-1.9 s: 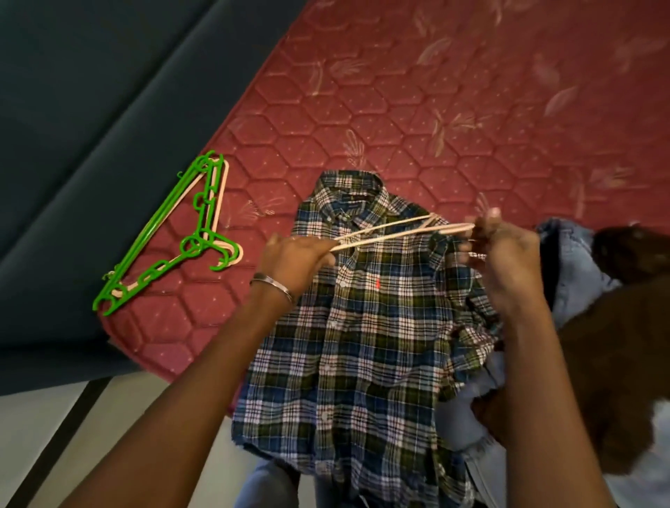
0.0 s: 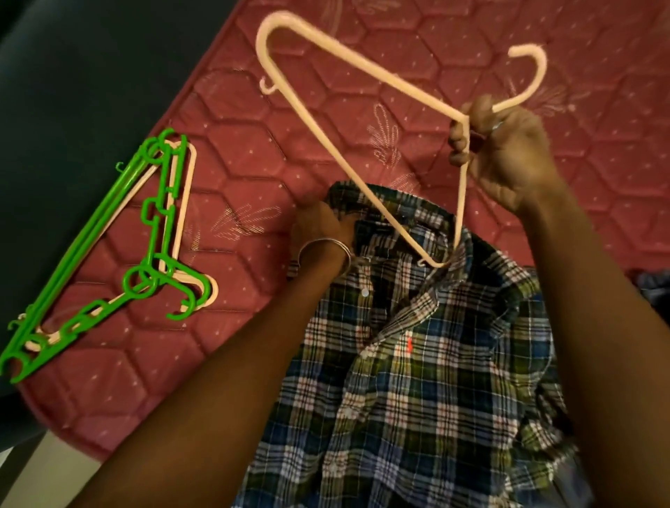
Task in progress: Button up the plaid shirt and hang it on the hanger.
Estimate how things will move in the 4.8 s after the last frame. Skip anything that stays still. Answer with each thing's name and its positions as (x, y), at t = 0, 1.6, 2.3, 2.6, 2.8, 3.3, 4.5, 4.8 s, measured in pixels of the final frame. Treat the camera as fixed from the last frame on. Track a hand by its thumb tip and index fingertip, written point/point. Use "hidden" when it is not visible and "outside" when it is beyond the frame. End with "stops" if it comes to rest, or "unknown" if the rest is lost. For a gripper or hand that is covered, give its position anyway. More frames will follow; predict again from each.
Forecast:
green and blue plaid shirt: (403, 382) (361, 410) (365, 407) (369, 409) (374, 407) (382, 404) (392, 385) (399, 381)
pale pink plastic hanger: (424, 110) (397, 142) (429, 213) (439, 214) (438, 226) (438, 192) (444, 196) (444, 196)
left hand: (346, 211)/(317, 211) (287, 176)/(286, 188) (279, 197)/(270, 187) (278, 189)/(270, 184) (277, 194)/(270, 195) (366, 203)/(361, 186) (389, 285)/(387, 284) (414, 275)/(405, 281)
right hand: (470, 99)/(465, 116) (440, 141)/(429, 161) (472, 189)/(457, 239) (478, 197)/(462, 242) (469, 208)/(460, 251) (448, 167)/(456, 191) (419, 299)/(420, 298) (427, 293)/(426, 290)

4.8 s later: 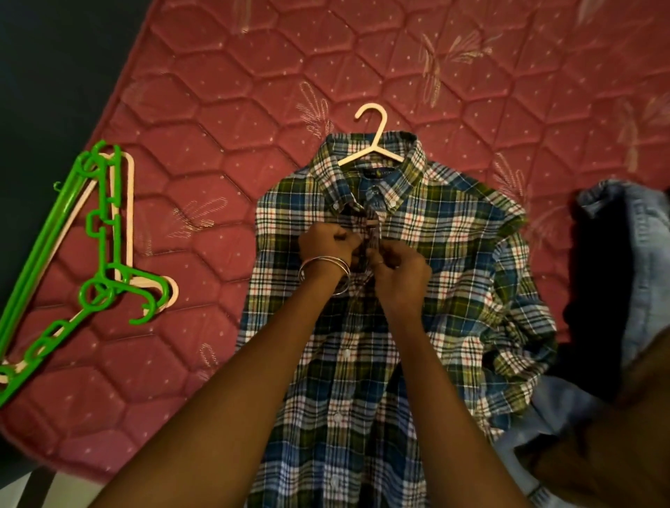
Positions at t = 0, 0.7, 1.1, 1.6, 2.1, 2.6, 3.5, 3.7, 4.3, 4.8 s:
green and blue plaid shirt: (364, 340) (358, 339) (355, 339) (357, 339) (361, 342) (359, 343) (359, 343) (359, 341) (362, 342) (360, 326)
left hand: (360, 234)/(354, 242) (354, 239)/(353, 244) (348, 241)/(351, 245) (350, 242)/(351, 251) (352, 245)/(353, 244) (353, 239)/(353, 243) (348, 242)/(345, 237) (350, 240)/(351, 234) (338, 225)/(333, 217) (352, 193)/(347, 188)
right hand: (373, 247)/(373, 246) (360, 242)/(363, 239) (354, 241)/(366, 233) (359, 248)/(371, 238) (370, 253)/(373, 244) (361, 246)/(355, 245) (357, 248)/(357, 248) (362, 243)/(359, 249) (370, 246)/(368, 244) (392, 195)/(387, 184)

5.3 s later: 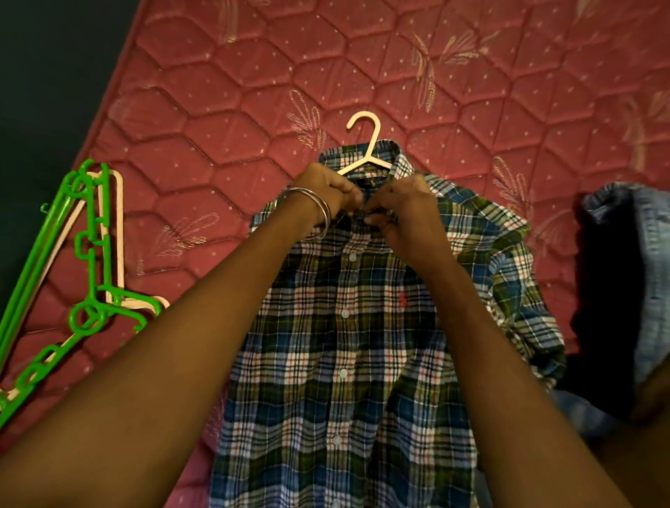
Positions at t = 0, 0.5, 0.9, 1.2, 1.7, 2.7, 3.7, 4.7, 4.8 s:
left hand: (359, 202)/(359, 196) (372, 194)/(364, 200) (370, 201)/(363, 209) (359, 220)/(360, 211) (361, 219)/(358, 209) (361, 215)/(364, 200) (363, 213)/(364, 206) (376, 227)/(374, 213) (371, 218)/(366, 209)
right hand: (371, 216)/(368, 210) (382, 200)/(384, 196) (380, 205)/(382, 201) (369, 227)/(373, 211) (373, 224)/(378, 216) (377, 225)/(380, 218) (378, 221)/(379, 213) (385, 222)/(382, 214) (382, 218)/(380, 207)

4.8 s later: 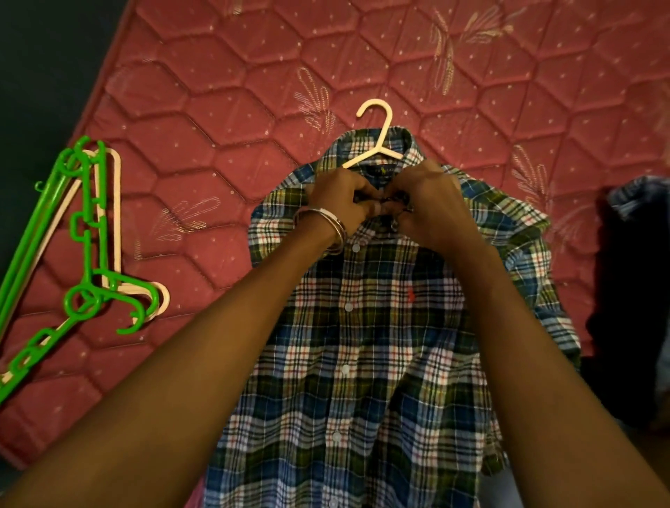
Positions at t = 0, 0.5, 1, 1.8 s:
left hand: (381, 204)/(376, 194) (374, 190)/(377, 193) (371, 194)/(369, 171) (301, 191)/(301, 169)
right hand: (393, 205)/(391, 193) (392, 201)/(393, 169) (379, 199)/(389, 180) (399, 156)/(398, 147)

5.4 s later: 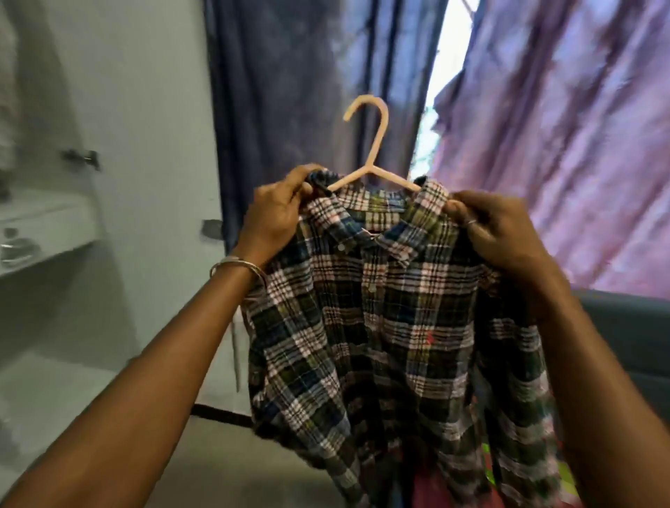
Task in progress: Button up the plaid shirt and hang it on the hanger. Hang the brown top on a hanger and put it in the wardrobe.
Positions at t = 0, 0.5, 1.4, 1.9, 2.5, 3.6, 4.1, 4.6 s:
green and blue plaid shirt: (393, 351) outside outside outside outside outside outside hidden
pale pink plastic hanger: (368, 169) outside outside outside hidden hidden hidden hidden
left hand: (300, 184)/(313, 165) outside outside outside unknown
right hand: (445, 201)/(437, 198) (112, 185)/(97, 80) outside outside outside outside outside (243, 280)/(239, 289)

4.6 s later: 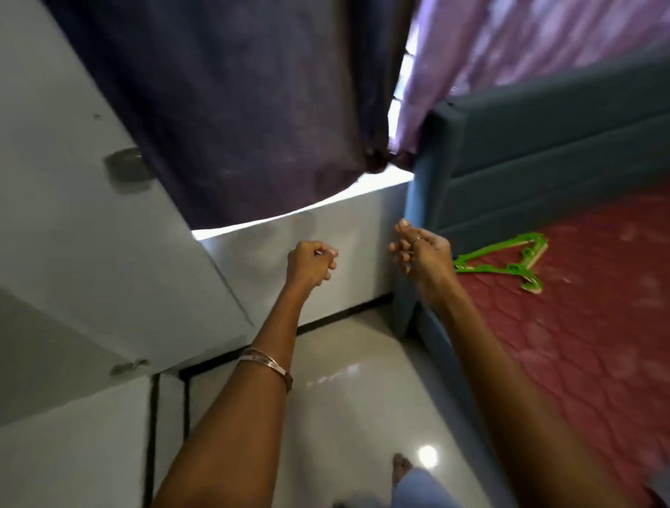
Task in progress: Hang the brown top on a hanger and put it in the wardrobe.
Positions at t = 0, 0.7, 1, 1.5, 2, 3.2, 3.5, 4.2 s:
left hand: (330, 252)/(337, 256) (610, 407)/(621, 398) (655, 421)/(658, 418) outside outside outside (641, 386)/(646, 390) outside
right hand: (399, 221)/(394, 233) outside outside outside outside outside outside outside

